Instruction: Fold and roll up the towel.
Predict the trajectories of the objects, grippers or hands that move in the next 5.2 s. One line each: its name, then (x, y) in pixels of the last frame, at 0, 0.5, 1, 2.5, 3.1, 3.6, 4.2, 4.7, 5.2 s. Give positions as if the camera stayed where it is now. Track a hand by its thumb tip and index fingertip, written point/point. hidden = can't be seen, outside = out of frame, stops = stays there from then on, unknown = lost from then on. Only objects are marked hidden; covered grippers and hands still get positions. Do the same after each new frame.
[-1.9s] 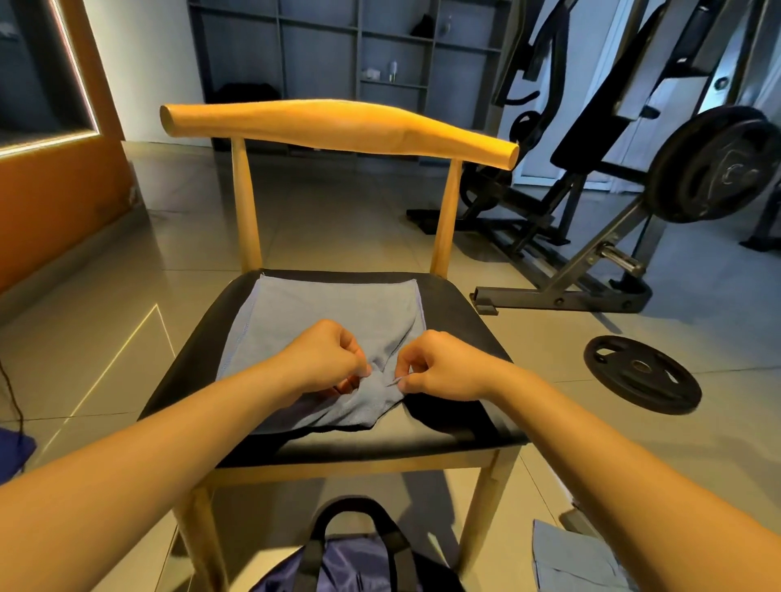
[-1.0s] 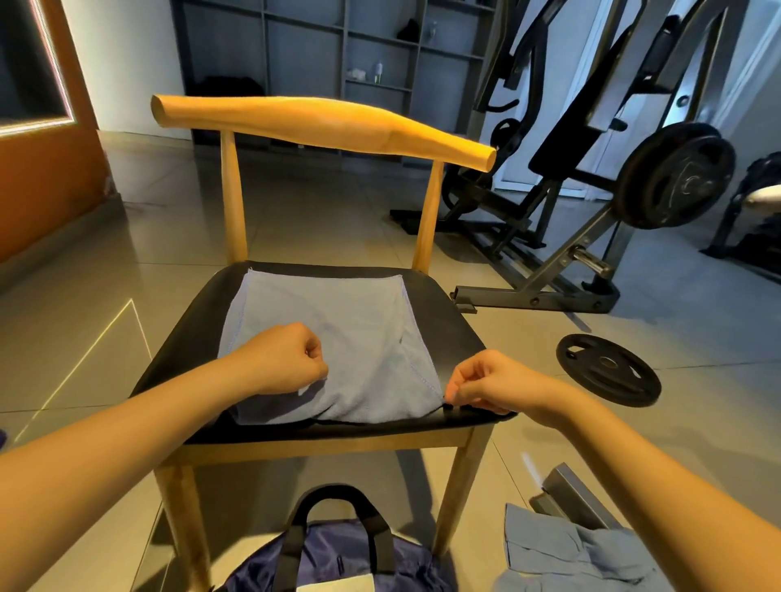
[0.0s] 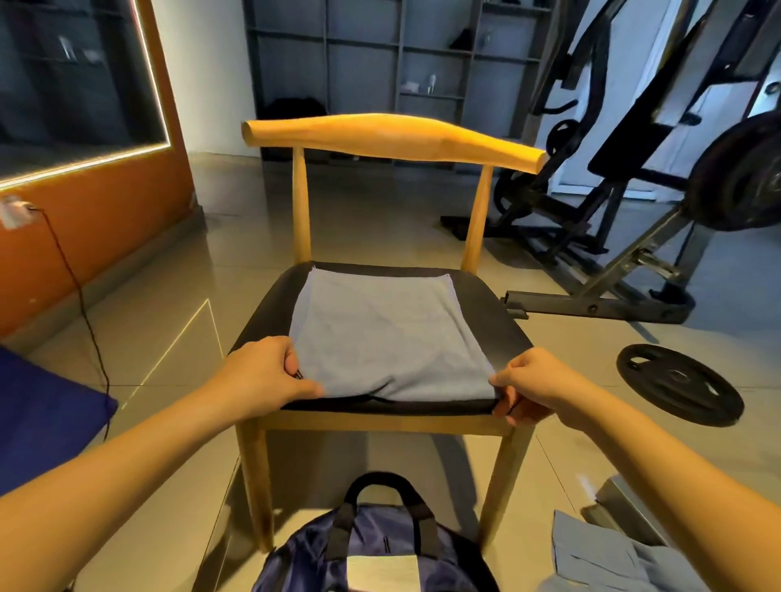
blue towel: (388, 336) (384, 336) (384, 336) (380, 339) (379, 342) (378, 349) (385, 348) (383, 339) (377, 333)
left hand: (323, 383)/(290, 374) (295, 360)/(297, 349) (313, 344)/(314, 350) (298, 319)/(287, 324) (304, 303)/(290, 306) (315, 287)/(297, 294) (335, 273)/(328, 261) (353, 306)/(339, 290) (337, 399)/(341, 337)
right hand: (491, 380)/(497, 393) (485, 384)/(488, 392) (486, 383)/(487, 387) (466, 335)/(478, 338) (451, 311)/(459, 311) (440, 291)/(452, 293) (444, 271)/(443, 276) (436, 314)/(438, 291) (445, 378)/(447, 335)

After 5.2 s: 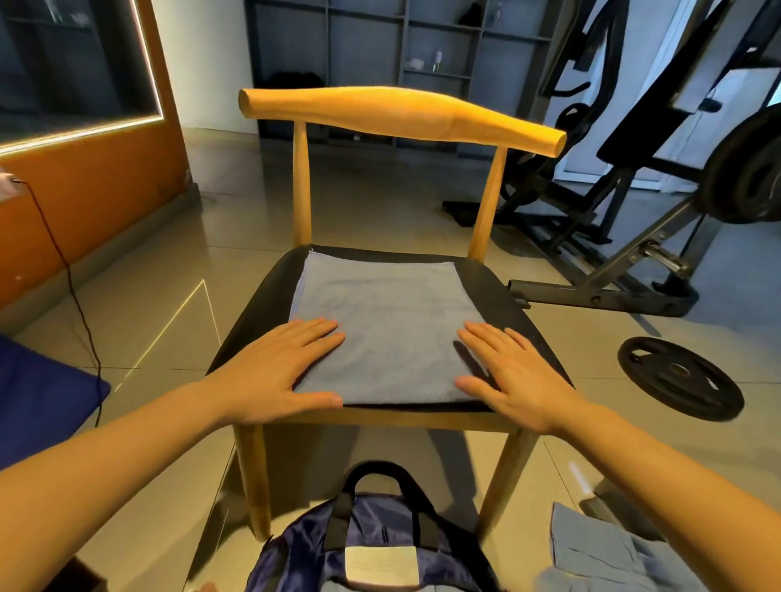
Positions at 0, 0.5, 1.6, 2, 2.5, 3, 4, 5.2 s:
blue towel: (384, 323) (387, 328) (387, 308) (388, 299) (386, 311) (386, 305) (358, 305) (386, 303)
left hand: (342, 394)/(345, 326) (305, 385)/(310, 380) (288, 247)/(296, 259) (320, 231)/(315, 241) (310, 270)/(303, 280) (308, 255)/(300, 266) (299, 248)/(301, 240) (392, 347)/(385, 348)
right hand: (457, 373)/(457, 327) (482, 408)/(480, 391) (503, 306)/(495, 320) (476, 265)/(470, 272) (468, 285)/(471, 292) (469, 284)/(472, 294) (416, 290)/(421, 297) (444, 313)/(443, 312)

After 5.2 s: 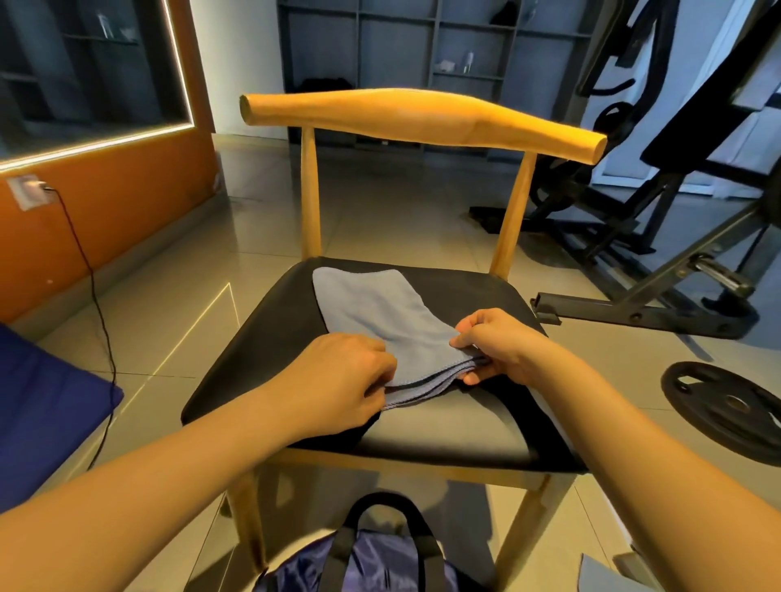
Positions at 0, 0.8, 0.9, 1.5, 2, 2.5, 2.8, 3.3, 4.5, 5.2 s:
blue towel: (388, 332) (383, 348) (381, 350) (379, 355) (379, 358) (368, 364) (371, 362) (370, 356) (370, 354) (377, 359)
left hand: (390, 387)/(382, 387) (352, 404)/(347, 409) (349, 414)/(342, 418) (332, 428)/(326, 430) (335, 436)/(328, 428) (327, 445)/(326, 426) (327, 411)/(328, 408) (322, 384)/(312, 404) (327, 392)/(328, 388) (341, 403)/(335, 381)
right hand: (455, 343)/(454, 343) (466, 339)/(462, 340) (433, 335)/(421, 328) (368, 321)/(374, 310) (369, 334)/(373, 335) (394, 447)/(398, 428) (395, 451)/(393, 416) (419, 401)/(428, 408) (426, 399)/(426, 401) (421, 423)/(429, 398)

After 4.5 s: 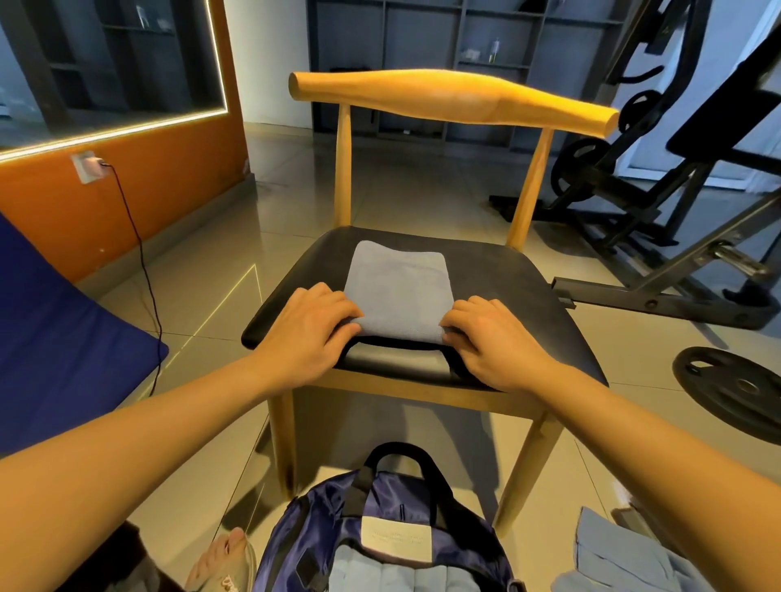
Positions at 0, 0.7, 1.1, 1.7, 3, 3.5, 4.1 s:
blue towel: (398, 293) (403, 298) (409, 306) (407, 302) (410, 284) stops
left hand: (361, 321)/(361, 321) (372, 332)/(367, 317) (368, 301)/(357, 319) (376, 314)/(374, 295) (395, 268)/(399, 268) (403, 257)/(383, 270) (407, 252)/(395, 265)
right hand: (444, 332)/(443, 336) (439, 351)/(447, 333) (454, 328)/(473, 341) (443, 326)/(444, 315) (438, 275)/(434, 288) (430, 265)/(421, 275) (435, 274)/(421, 268)

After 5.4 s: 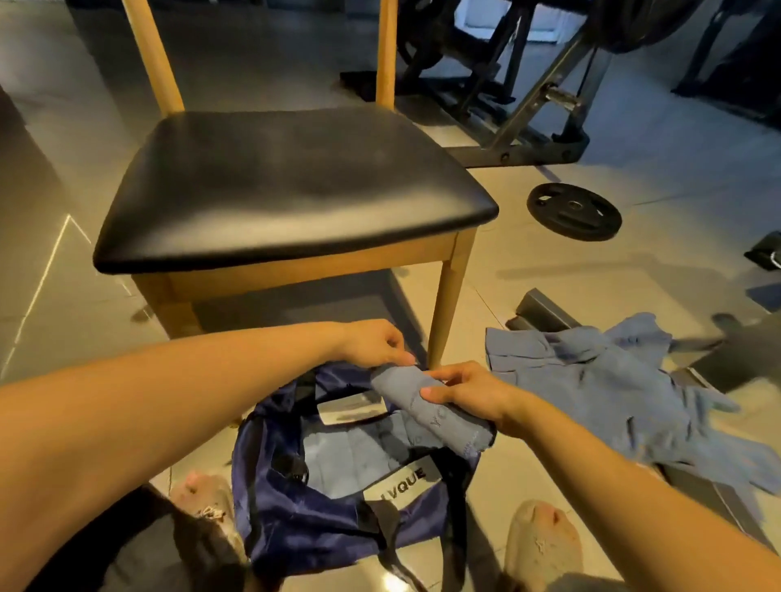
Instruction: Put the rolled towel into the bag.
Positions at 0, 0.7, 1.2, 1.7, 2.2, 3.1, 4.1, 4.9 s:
blue towel: (430, 410) (428, 439) (407, 413) (415, 419) (420, 424) (432, 430) (416, 421) hidden
navy duffel bag: (348, 470) (357, 464) (346, 453) (352, 446) (358, 448) (379, 445) (373, 430) (326, 317)
left hand: (414, 360)/(394, 368) (380, 408)/(380, 402) (387, 361)/(378, 372) (397, 396)/(411, 383) (419, 427)/(404, 398) (422, 429)/(399, 391) (392, 403)/(370, 395) (502, 382)/(494, 377)
right hand: (423, 391)/(416, 389) (434, 429)/(439, 429) (411, 401)/(419, 396) (417, 404)/(431, 398) (436, 418)/(440, 417) (419, 474)/(421, 470) (409, 452)/(410, 449) (550, 405)/(550, 413)

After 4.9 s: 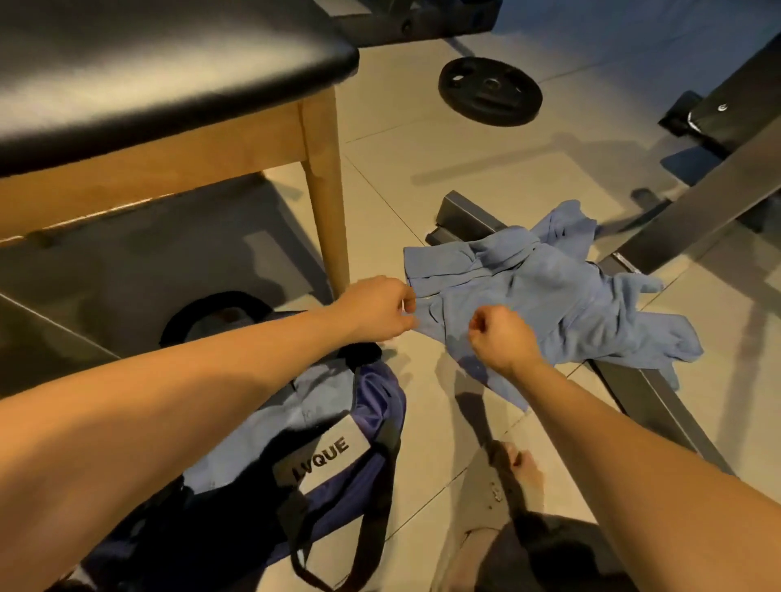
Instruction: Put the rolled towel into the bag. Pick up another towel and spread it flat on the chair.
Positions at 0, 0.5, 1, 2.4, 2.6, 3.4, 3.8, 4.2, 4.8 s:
blue towel: (555, 311) (542, 313) (527, 297) outside hidden outside outside outside outside
left hand: (418, 317)/(410, 312) (454, 305)/(441, 306) (482, 237)/(478, 241) unknown
right hand: (477, 330)/(478, 340) (487, 364)/(494, 345) (501, 212)/(488, 225) unknown

